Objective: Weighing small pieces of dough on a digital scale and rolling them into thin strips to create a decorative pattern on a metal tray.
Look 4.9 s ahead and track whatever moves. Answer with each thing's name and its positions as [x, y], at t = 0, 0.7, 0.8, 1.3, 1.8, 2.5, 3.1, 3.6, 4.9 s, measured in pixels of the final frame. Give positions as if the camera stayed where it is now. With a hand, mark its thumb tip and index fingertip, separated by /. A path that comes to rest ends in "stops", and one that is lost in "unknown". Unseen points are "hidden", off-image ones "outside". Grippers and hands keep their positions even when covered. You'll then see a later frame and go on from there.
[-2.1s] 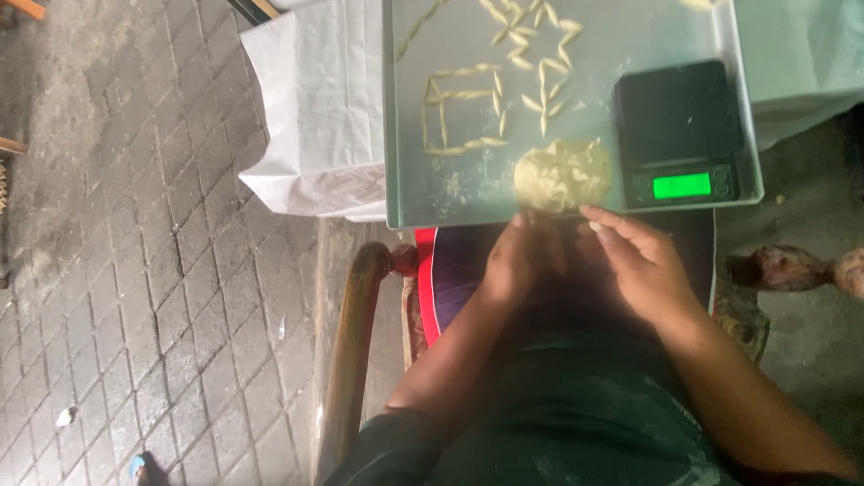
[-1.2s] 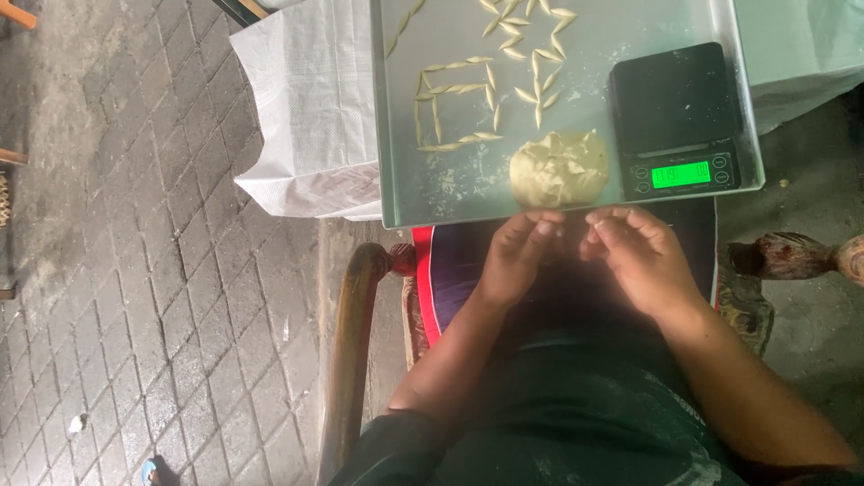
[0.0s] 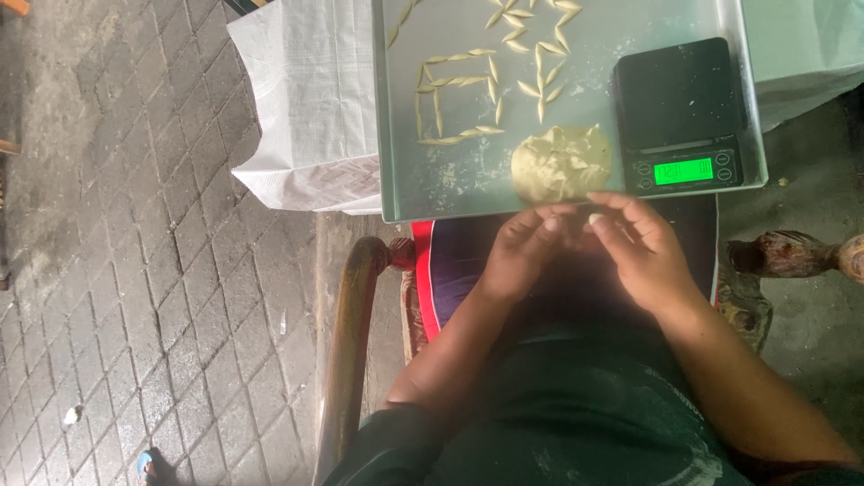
small dough piece: [595, 219] [584, 230] [583, 228] [608, 212] hidden hidden [547, 238] hidden hidden
small dough piece: hidden hidden hidden [556, 218] hidden hidden hidden [492, 171] [429, 166]
left hand: [562, 215]/[575, 210] [588, 222]/[582, 225] [585, 223]/[580, 226] [562, 213]/[565, 204] [546, 217]/[564, 230] [551, 221]/[563, 217] [509, 190]/[535, 193] [435, 199]/[499, 172] [414, 199]/[450, 133]
right hand: [596, 219]/[588, 205] [583, 232]/[585, 228] [583, 230]/[586, 228] [609, 214]/[607, 201] [598, 216]/[591, 215] [601, 218]/[588, 222] [554, 240]/[557, 220] [533, 225]/[509, 215] [488, 114]/[512, 62]

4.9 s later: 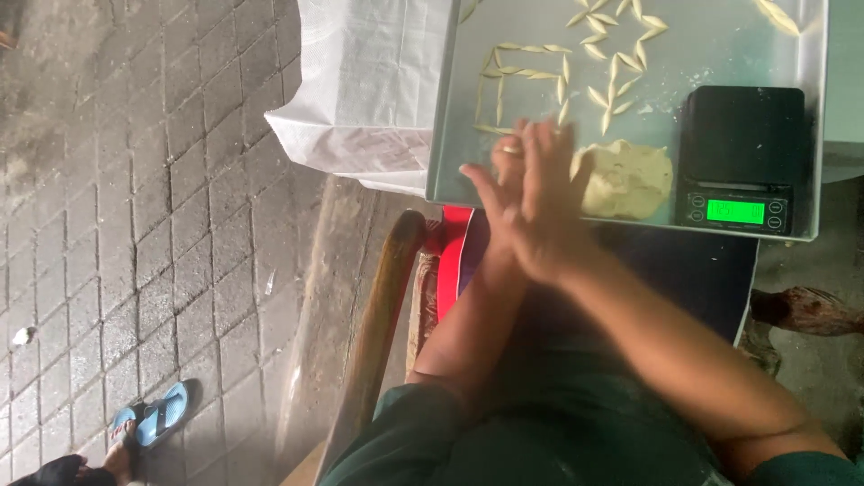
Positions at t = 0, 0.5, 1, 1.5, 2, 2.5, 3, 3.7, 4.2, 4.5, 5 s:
small dough piece: hidden [527, 206] [582, 73] outside outside outside stops
small dough piece: [510, 149] [516, 144] [489, 130] [482, 130] [475, 130] hidden hidden hidden hidden hidden [561, 213]
left hand: [485, 179]/[542, 119] [445, 163]/[516, 151] [442, 147]/[491, 129] [479, 141]/[496, 137] [477, 142]/[488, 139] [466, 145]/[497, 148] [539, 153]/[538, 128] [514, 195]/[591, 127] [509, 177]/[579, 119] [537, 171]/[622, 94] [486, 170]/[584, 126]
right hand: [583, 108]/[614, 61] [601, 100]/[570, 67] [508, 198]/[510, 181] outside outside outside [539, 148]/[534, 135] [586, 227]/[590, 207] [581, 212]/[603, 160] [577, 181]/[618, 126] [670, 133]/[637, 89]

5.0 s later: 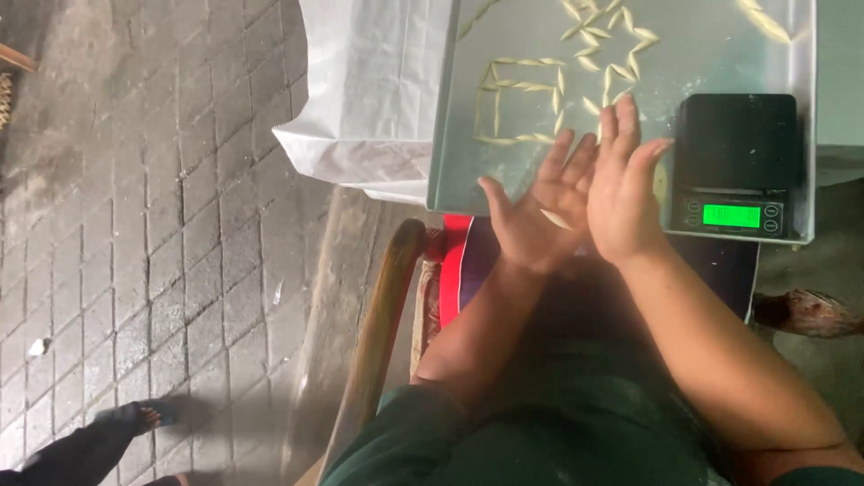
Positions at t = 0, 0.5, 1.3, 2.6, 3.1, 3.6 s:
small dough piece: [555, 219] [545, 210] [530, 197] hidden outside outside
left hand: [481, 178]/[574, 134] [503, 209]/[554, 147] [469, 166]/[543, 115] [490, 133]/[510, 121] stops
right hand: [656, 138]/[625, 98] [643, 129]/[611, 92] [580, 132]/[577, 93] outside outside outside

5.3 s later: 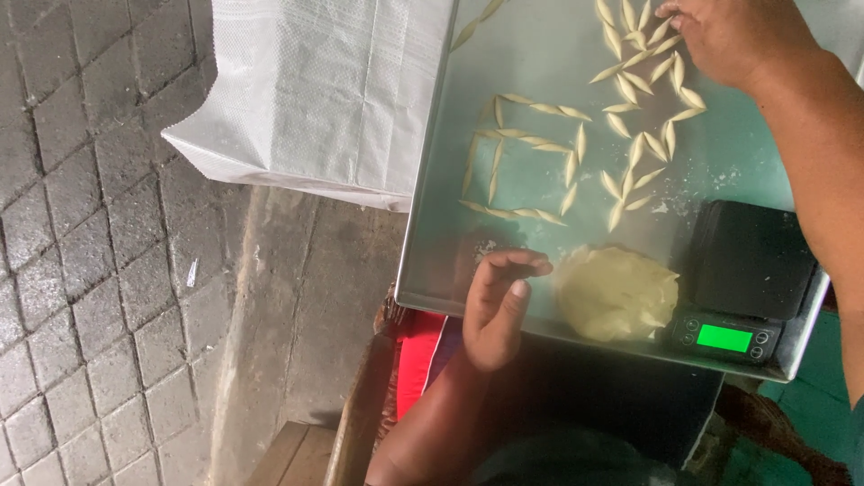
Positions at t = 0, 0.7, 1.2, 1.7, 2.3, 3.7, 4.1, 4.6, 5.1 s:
small dough piece: hidden hidden hidden hidden [644, 324] [656, 321] [658, 331] [656, 327] [723, 361]
left hand: [521, 283]/[531, 262] [523, 281]/[529, 257] [604, 328]/[599, 265] [646, 337]/[670, 289] [643, 340]/[655, 297] [655, 354]/[669, 320] [652, 351]/[680, 324] [652, 343]/[669, 311] [649, 340]/[673, 309]
right hand: [680, 21]/[667, 8] [634, 7]/outside [668, 243]/[672, 185] [644, 329]/[635, 308] [647, 326]/[639, 321] [656, 328]/[661, 318] [653, 333]/[663, 322] [649, 327]/[659, 317] [715, 371]/[725, 353]

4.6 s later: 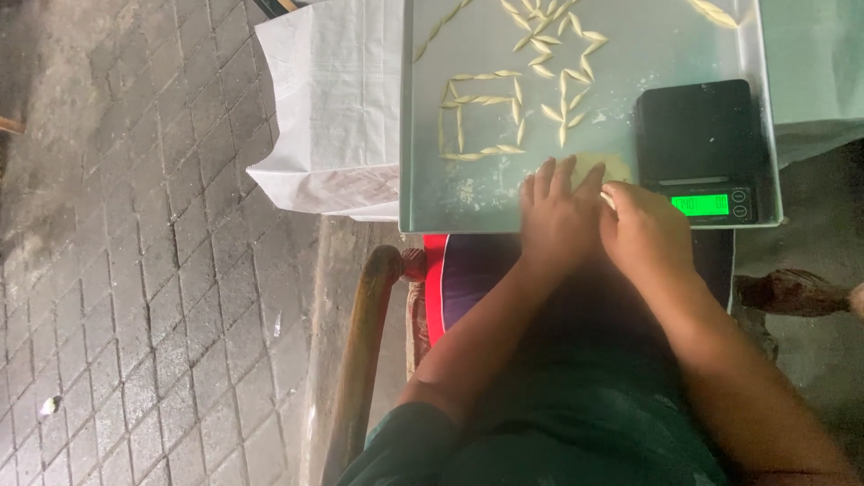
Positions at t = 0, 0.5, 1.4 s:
small dough piece: [607, 200] [651, 191] [621, 217]
left hand: [599, 206]/[598, 170] [595, 203]/[596, 165] [610, 223]/[610, 217]
right hand: [603, 203]/[606, 189] [647, 201]/[650, 185] [620, 230]/[625, 216]

